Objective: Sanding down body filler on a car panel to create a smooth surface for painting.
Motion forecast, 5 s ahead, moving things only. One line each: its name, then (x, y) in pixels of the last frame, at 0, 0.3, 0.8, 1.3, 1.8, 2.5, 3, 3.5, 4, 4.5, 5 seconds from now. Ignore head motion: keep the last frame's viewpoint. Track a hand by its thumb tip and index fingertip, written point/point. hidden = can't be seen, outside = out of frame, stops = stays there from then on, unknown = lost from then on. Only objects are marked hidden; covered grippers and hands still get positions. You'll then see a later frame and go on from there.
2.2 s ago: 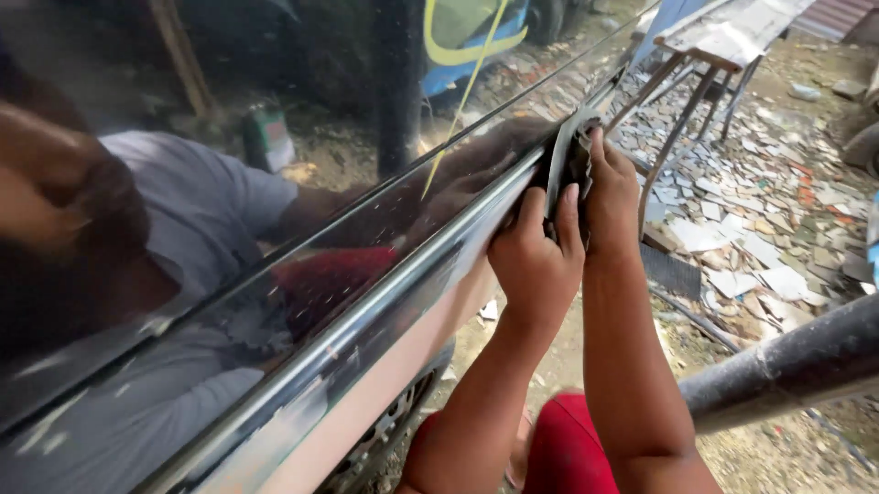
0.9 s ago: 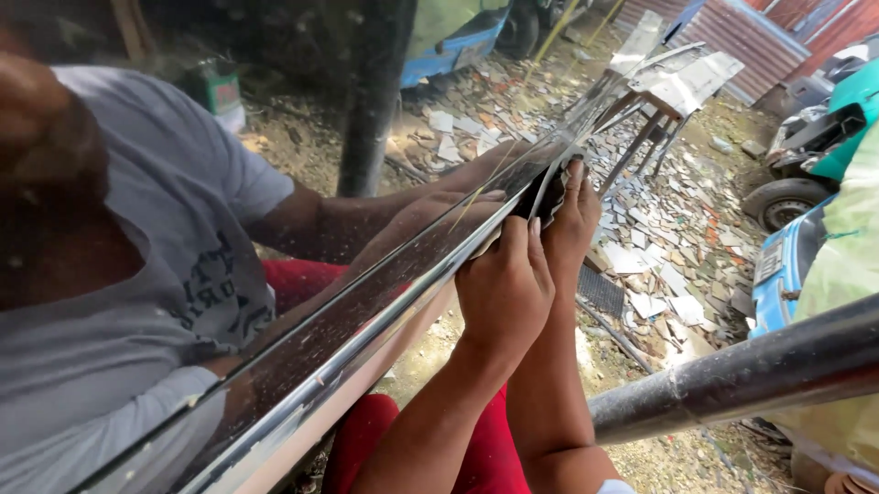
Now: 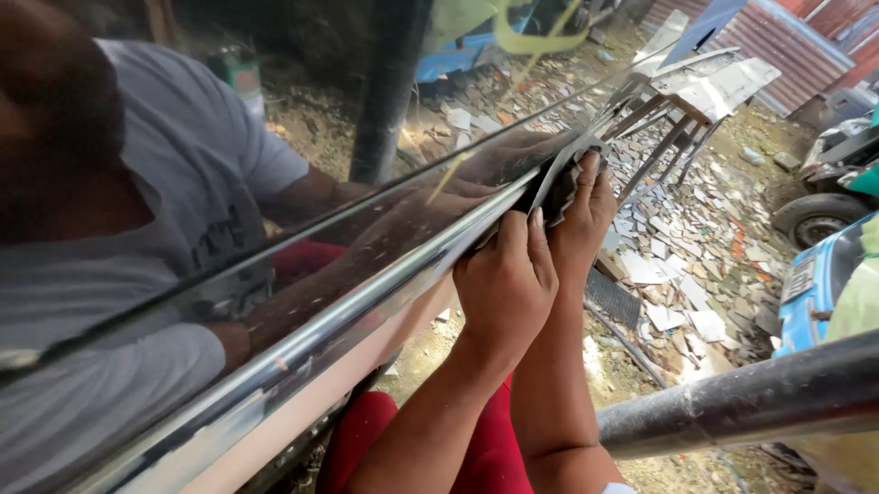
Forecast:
flat gray sheet with crumpled dark rag: (562, 178) (554, 179) (554, 172) (563, 169) (563, 193) (571, 205) (573, 195) (561, 194) stops
left hand: (533, 209)/(532, 240) (530, 203)/(531, 223) (521, 192)/(530, 216) (552, 206)/(541, 222) (556, 213)/(540, 252) (571, 226)/(533, 199) (560, 207)/(535, 229) (551, 195)/(521, 222) (553, 197)/(529, 226) (550, 202)/(518, 212) (544, 198)/(520, 218)
right hand: (591, 156)/(582, 145) (589, 154)/(560, 155) (586, 138)/(555, 153) (580, 166)/(571, 151) (571, 186)/(551, 174) (561, 185)/(558, 182) (585, 171)/(570, 173) (585, 173)/(562, 165) (573, 165)/(565, 182) (575, 173)/(558, 177) (585, 180)/(563, 177)

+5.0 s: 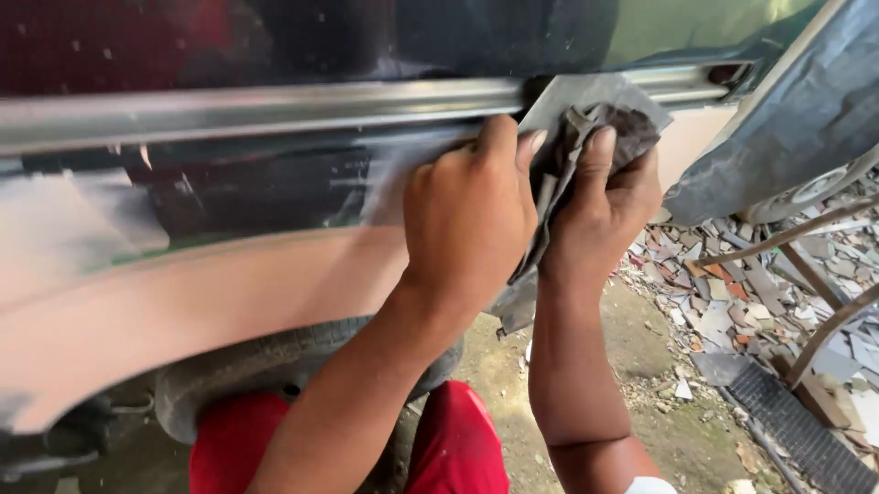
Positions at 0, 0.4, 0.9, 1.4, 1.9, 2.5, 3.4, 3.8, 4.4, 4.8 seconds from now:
flat gray sheet with crumpled dark rag: (573, 144) (577, 140) (575, 136) (563, 146) (569, 142) (579, 149) (614, 143) (622, 141) (639, 143) (645, 142)
left hand: (534, 134)/(503, 157) (530, 141)/(500, 173) (536, 126)/(509, 158) (525, 141)/(494, 168) (531, 132)/(495, 167) (542, 133)/(498, 186) (563, 120)/(537, 171) (568, 119)/(548, 162) (586, 113)/(573, 153) (588, 110)/(579, 153)
right hand: (611, 127)/(591, 128) (609, 125)/(597, 128) (617, 123)/(594, 126) (600, 124)/(592, 126) (601, 113)/(591, 126) (620, 125)/(598, 118) (652, 126)/(620, 120) (666, 132)/(638, 116) (682, 133)/(653, 118) (688, 134)/(657, 122)

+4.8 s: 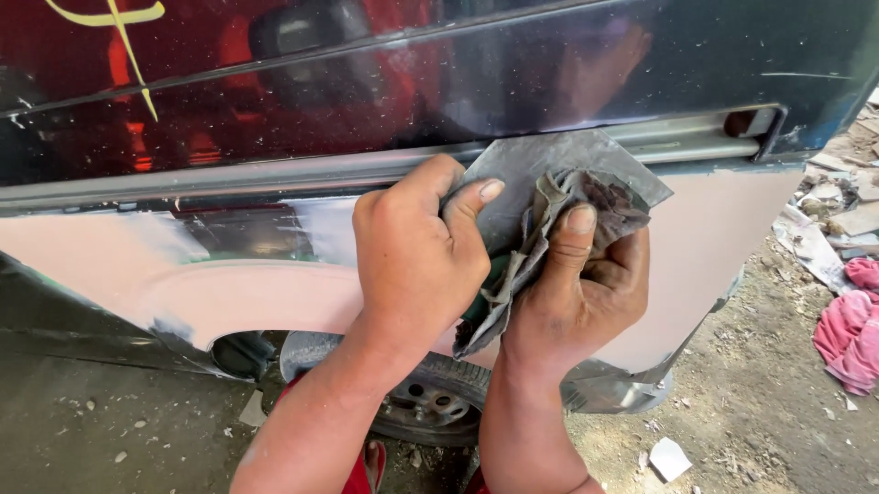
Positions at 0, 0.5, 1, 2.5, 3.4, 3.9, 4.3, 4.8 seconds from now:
flat gray sheet with crumpled dark rag: (547, 217) (547, 216) (527, 215) (610, 210) (662, 205) (672, 197) (662, 209) (509, 215)
left hand: (484, 177)/(442, 222) (489, 178)/(445, 220) (485, 176)/(439, 203) (541, 170)/(500, 218) (587, 154)/(545, 200) (615, 159)/(574, 180) (618, 163)/(570, 183) (464, 196)/(445, 207)
right hand: (587, 212)/(586, 192) (586, 211)/(591, 188) (568, 211)/(558, 224) (673, 217)/(639, 222) (726, 222)/(709, 202) (719, 225)/(711, 207) (716, 218)/(694, 196) (545, 201)/(534, 207)

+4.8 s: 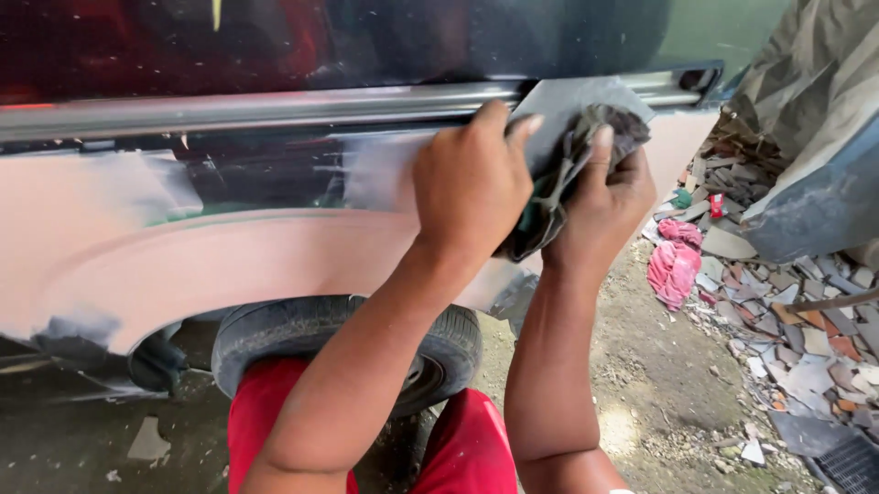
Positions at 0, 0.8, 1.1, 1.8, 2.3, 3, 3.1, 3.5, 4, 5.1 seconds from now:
flat gray sheet with crumpled dark rag: (570, 144) (521, 159) (514, 160) (502, 158) (495, 152) (482, 160) (484, 157) (482, 161) (465, 149) (428, 157)
left hand: (533, 130)/(503, 144) (481, 133)/(439, 165) (472, 140)/(438, 170) (447, 139)/(427, 169) (442, 136)/(422, 168) (437, 135)/(415, 167) (438, 135)/(416, 167) (441, 131)/(411, 166) (417, 137)/(395, 169) (378, 139)/(358, 171)
right hand: (607, 128)/(587, 137) (548, 144)/(537, 132) (531, 141)/(530, 137) (541, 129)/(538, 140) (527, 128)/(528, 139) (510, 139)/(508, 139) (509, 137)/(510, 136) (510, 132)/(504, 137) (492, 129)/(496, 129) (454, 135)/(458, 130)

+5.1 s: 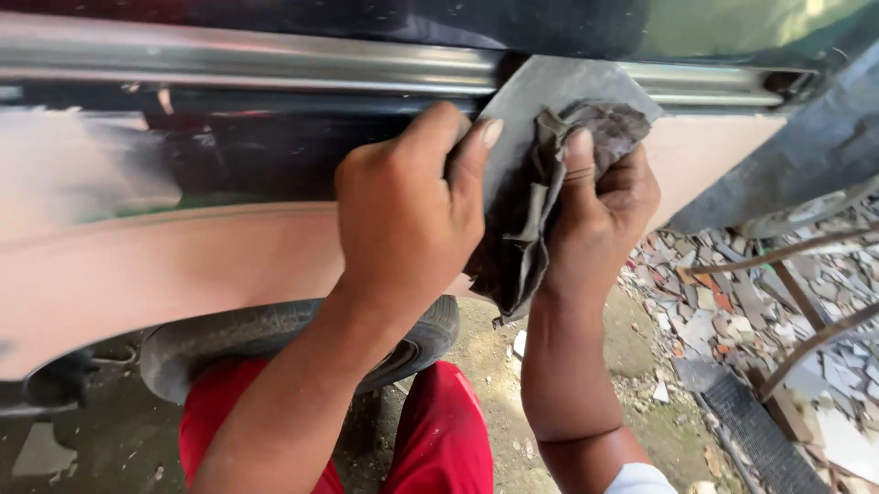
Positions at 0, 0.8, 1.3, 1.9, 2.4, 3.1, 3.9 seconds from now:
flat gray sheet with crumpled dark rag: (544, 158) (504, 158) (485, 164) (436, 162) (368, 159) (336, 160) (341, 149)
left hand: (488, 130)/(448, 170) (441, 133)/(407, 179) (418, 143)/(385, 188) (355, 142)/(336, 185) (272, 143)/(262, 188) (224, 148)/(230, 193) (238, 127)/(224, 190)
right hand: (577, 131)/(570, 121) (539, 140)/(534, 141) (517, 132)/(517, 130) (472, 132)/(474, 132) (402, 137)/(411, 124) (381, 141)/(395, 131) (370, 136)/(385, 123)

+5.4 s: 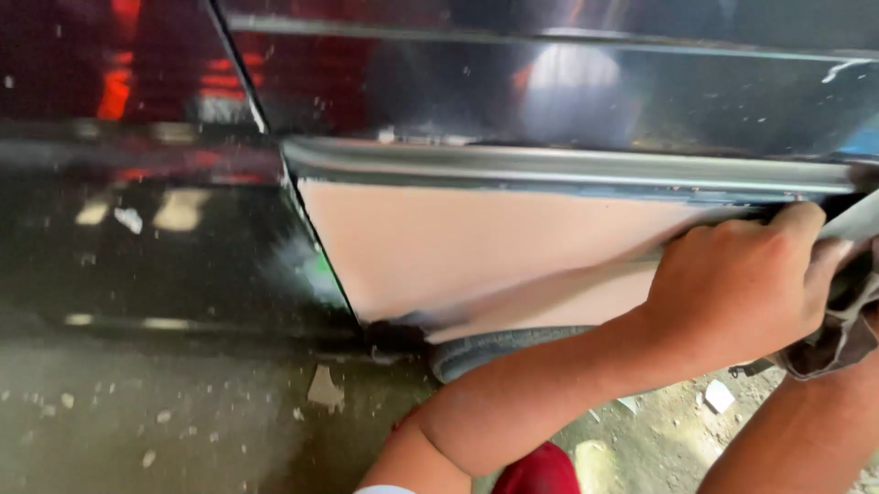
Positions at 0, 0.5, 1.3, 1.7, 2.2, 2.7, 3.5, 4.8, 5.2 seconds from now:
flat gray sheet with crumpled dark rag: (849, 281) (877, 262) (873, 252) (871, 247) (869, 238) (872, 245) outside (872, 212) (843, 210)
left hand: (835, 243)/(785, 253) (850, 254)/(793, 278) unknown

